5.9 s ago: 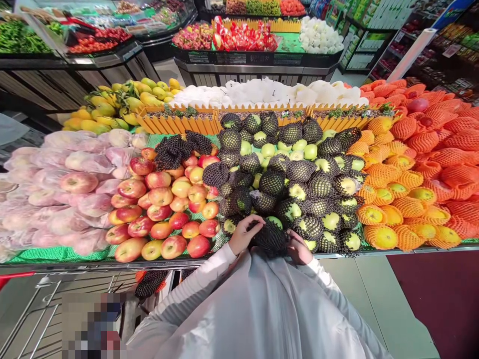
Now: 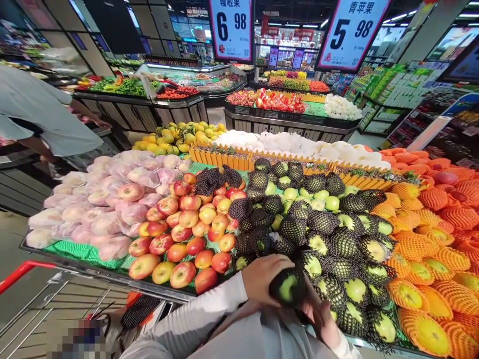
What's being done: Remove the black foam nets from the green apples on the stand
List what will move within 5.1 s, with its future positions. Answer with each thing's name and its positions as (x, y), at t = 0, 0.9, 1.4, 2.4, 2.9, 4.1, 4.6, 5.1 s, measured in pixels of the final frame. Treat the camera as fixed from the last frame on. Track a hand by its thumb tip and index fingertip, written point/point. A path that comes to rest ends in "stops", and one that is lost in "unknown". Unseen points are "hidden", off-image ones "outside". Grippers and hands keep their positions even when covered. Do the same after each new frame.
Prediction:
green apple: (288, 287) (262, 188) (259, 181) stops
black foam net: (287, 286) (261, 186) (259, 181) stops
green apple: hidden hidden hidden hidden hidden hidden (287, 202) (270, 217)
left hand: (286, 308)/(294, 264) (272, 204)/(275, 187) (278, 217)/(279, 197) (254, 188)/(247, 173) (269, 208)/(280, 199) (273, 229)/(284, 219) (291, 211)/(287, 194) (279, 223)/(267, 204)

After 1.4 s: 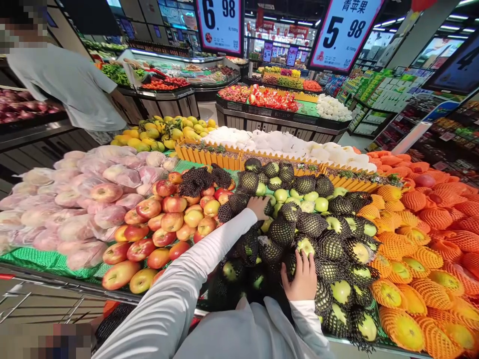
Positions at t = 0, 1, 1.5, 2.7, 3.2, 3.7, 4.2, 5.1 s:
green apple: hidden hidden hidden hidden (276, 205) (258, 222) (280, 262) (272, 289)
left hand: (268, 220)/(269, 199) (243, 190)/(236, 174) (259, 210)/(270, 201) (263, 231)/(274, 221) (280, 214)/(277, 197) (267, 229)/(256, 208) (290, 285)/(286, 238) (225, 225)/(225, 218)
right hand: (283, 265)/(296, 251) (284, 265)/(296, 252) (284, 265)/(296, 252) (272, 237)/(282, 220) (279, 242)/(289, 225) (278, 240)/(290, 224) (273, 277)/(285, 248) (266, 304)/(277, 274)

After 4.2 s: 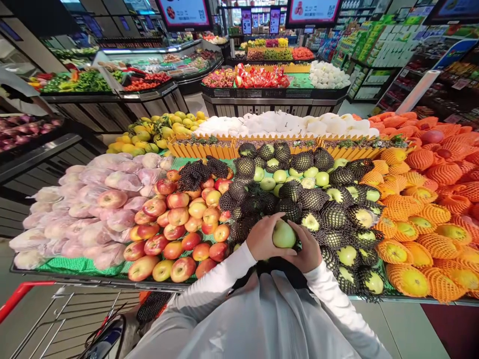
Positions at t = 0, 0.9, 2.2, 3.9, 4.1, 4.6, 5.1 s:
green apple: (283, 235) (280, 260) (282, 259) hidden (291, 264) (288, 263) (283, 265)
black foam net: hidden (231, 205) (246, 224) (289, 266) (292, 268) (288, 263) (282, 265)
left hand: (295, 254)/(287, 213) (227, 210)/(226, 204) (244, 233)/(237, 231) (277, 256)/(279, 248) (277, 259)/(282, 247) unknown
right hand: (278, 249)/(286, 222) (276, 273)/(284, 247) (279, 269)/(288, 243) (299, 270)/(293, 257) (306, 274)/(301, 262) (313, 261)/(291, 253) (301, 260)/(292, 245)

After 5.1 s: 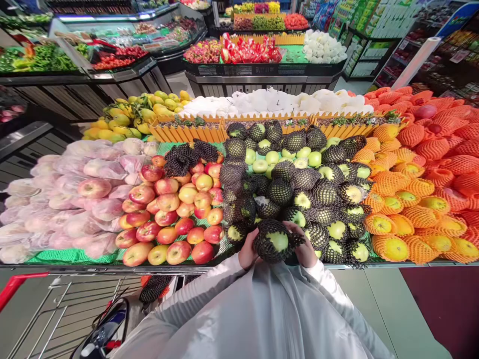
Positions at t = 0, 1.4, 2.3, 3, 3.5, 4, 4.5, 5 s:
green apple: (275, 241) (293, 245) (280, 236) hidden hidden hidden hidden hidden
black foam net: (274, 241) (293, 246) (280, 236) hidden hidden hidden hidden hidden
green apple: hidden hidden hidden hidden (260, 165) (260, 159) (267, 168) (295, 220)
left hand: (259, 225)/(270, 231) (285, 271)/(286, 225) (277, 249)/(289, 243) (266, 232)/(267, 220) (267, 224)/(264, 215) (266, 172)/(267, 161) (272, 184)/(266, 157) (272, 243)/(270, 216)
right hand: (292, 235)/(284, 223) (288, 264)/(297, 230) (286, 241)/(288, 224) (293, 241)/(292, 231) (282, 228)/(285, 212) (282, 230)/(283, 213) (279, 231)/(289, 210) (284, 226)/(301, 207)

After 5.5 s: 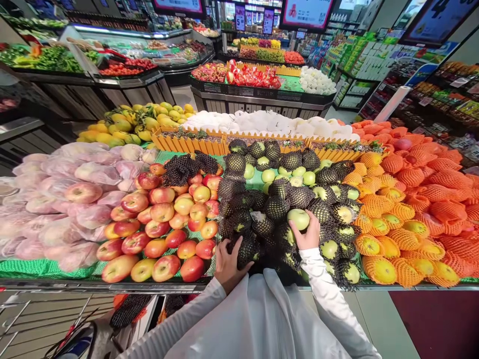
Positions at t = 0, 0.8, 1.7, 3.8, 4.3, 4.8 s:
black foam net: hidden hidden hidden (377, 297) (330, 273) (333, 266)
left hand: (250, 259)/(239, 236) (259, 183)/(253, 166) (210, 162)/(210, 166) (298, 308)/(300, 310) (326, 266)/(317, 257) (330, 267)/(318, 254)
right hand: (290, 223)/(306, 211) (288, 223)/(305, 212) (288, 223)/(309, 211) (356, 292)/(362, 283) (338, 269)/(331, 268) (350, 245)/(337, 242)

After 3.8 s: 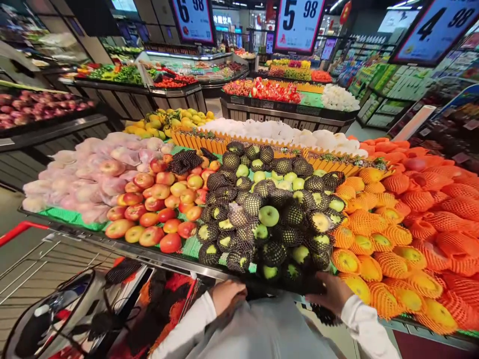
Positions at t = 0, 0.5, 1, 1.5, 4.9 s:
black foam net: (323, 304) (276, 264) (281, 259) (263, 242) hidden
left hand: (247, 297)/(249, 301) (270, 255)/(270, 250) (275, 258)/(274, 248) (260, 224)/(258, 223) (258, 226)/(263, 224)
right hand: (304, 294)/(313, 287) (282, 260)/(282, 263) (302, 243)/(295, 240) (278, 240)/(278, 243) unknown

